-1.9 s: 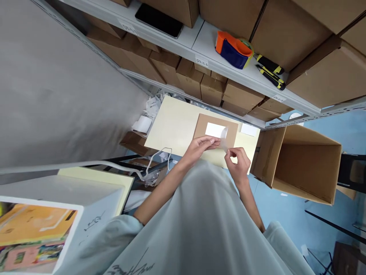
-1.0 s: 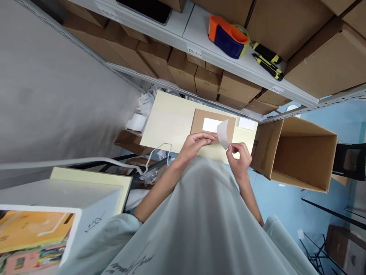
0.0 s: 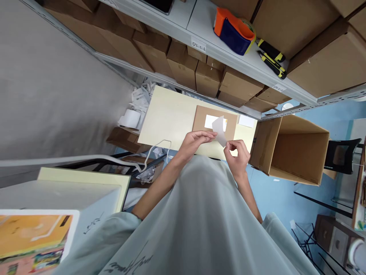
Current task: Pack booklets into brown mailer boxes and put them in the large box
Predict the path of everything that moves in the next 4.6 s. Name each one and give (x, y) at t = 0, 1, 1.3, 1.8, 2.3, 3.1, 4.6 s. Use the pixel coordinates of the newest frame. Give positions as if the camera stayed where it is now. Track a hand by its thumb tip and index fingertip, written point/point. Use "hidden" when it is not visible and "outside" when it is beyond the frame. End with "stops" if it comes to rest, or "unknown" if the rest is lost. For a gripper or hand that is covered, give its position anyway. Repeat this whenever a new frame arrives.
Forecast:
left hand: (213, 137)/(213, 139) (216, 137)/(216, 139) (216, 139)/(216, 139) (217, 137)/(217, 138) (217, 139)/(219, 138) (217, 143)/(222, 134) (221, 133)/(214, 132)
right hand: (229, 143)/(226, 147) (231, 144)/(228, 147) (232, 145)/(228, 147) (232, 143)/(229, 146) (233, 144)/(229, 146) (241, 140)/(238, 142) (218, 152)/(215, 153)

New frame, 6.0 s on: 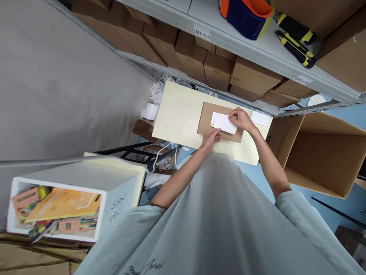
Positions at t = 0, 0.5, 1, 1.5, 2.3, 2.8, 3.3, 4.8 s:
brown mailer box: (221, 122) (221, 122) (221, 122) (221, 122) (221, 122) (221, 124) (220, 125) (317, 207)
left hand: (223, 127)/(219, 132) (220, 125)/(218, 127) (219, 125)/(218, 128) (216, 122)/(218, 112) (214, 124)/(216, 112) (205, 124)/(205, 113) (208, 138)/(200, 124) (294, 194)/(294, 181)
right hand: (230, 118)/(230, 119) (227, 114)/(225, 116) (227, 114)/(226, 115) (218, 122)/(222, 112) (233, 127)/(237, 118) (234, 130)/(240, 121) (232, 142)/(240, 134) (343, 230)/(348, 210)

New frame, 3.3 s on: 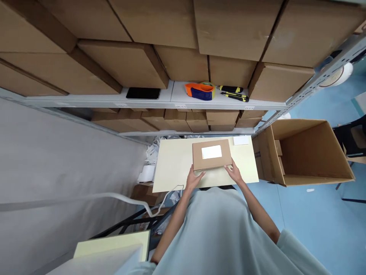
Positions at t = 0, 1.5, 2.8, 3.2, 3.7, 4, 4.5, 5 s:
brown mailer box: (212, 155) (307, 182) (310, 156) (303, 153) (277, 150) (271, 147) (270, 142) (270, 142)
left hand: (205, 170)/(195, 161) (290, 184)/(284, 173) (315, 153)/(310, 144) (308, 150)/(304, 142) (278, 145)/(275, 138) (273, 141)/(271, 135) (276, 154)/(274, 152) (297, 158)/(298, 160)
right hand: (226, 165)/(230, 156) (348, 198)/(341, 179) (322, 162)/(316, 163) (313, 161)/(310, 162) (282, 152)/(279, 153) (275, 150)/(273, 151) (275, 147)/(273, 148) (306, 153)/(298, 154)

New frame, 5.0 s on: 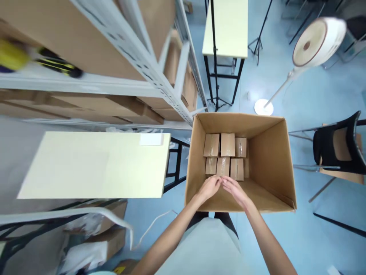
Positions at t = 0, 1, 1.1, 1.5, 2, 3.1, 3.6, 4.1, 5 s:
left hand: (219, 181)/(222, 184) outside outside outside unknown
right hand: (224, 180)/(221, 177) outside outside unknown

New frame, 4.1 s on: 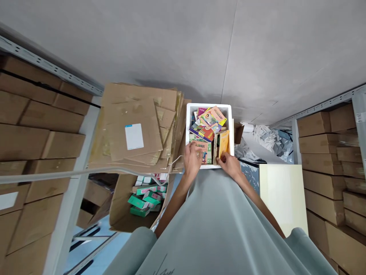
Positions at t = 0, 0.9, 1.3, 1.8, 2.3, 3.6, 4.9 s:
pink booklet with rainbow-framed picture: (202, 152) (207, 157) (237, 174) (264, 192) (303, 218) (345, 236) (354, 244)
left hand: (202, 151)/(200, 142) (202, 150)/(204, 150) (232, 162)/(233, 159) (263, 190)/(260, 180) (310, 221)/(301, 207) (359, 233)/(348, 225) (364, 249)/(353, 233)
right hand: (218, 158)/(221, 160) (213, 160)/(215, 158) (244, 179)/(242, 179) (277, 201)/(269, 196) (323, 238)/(310, 226) outside/(354, 248) outside

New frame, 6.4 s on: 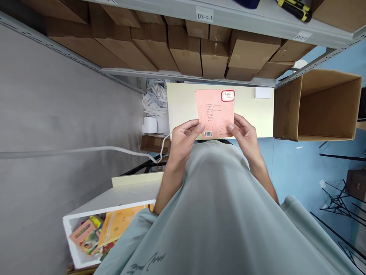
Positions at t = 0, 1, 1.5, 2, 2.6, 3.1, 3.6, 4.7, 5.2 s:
left hand: (205, 124)/(206, 120) (221, 135)/(217, 126) (200, 122)/(204, 128) (203, 118)/(204, 124) (207, 122)/(206, 121) (204, 116)/(200, 117) (205, 117)/(201, 112) (204, 120)/(202, 120) (203, 116)/(203, 115)
right hand: (229, 124)/(224, 112) (222, 122)/(218, 111) (232, 119)/(223, 111) (235, 116)/(226, 108) (229, 119)/(223, 119) (225, 117)/(225, 106) (225, 119)/(221, 115) (227, 122)/(223, 109) (234, 117)/(224, 117)

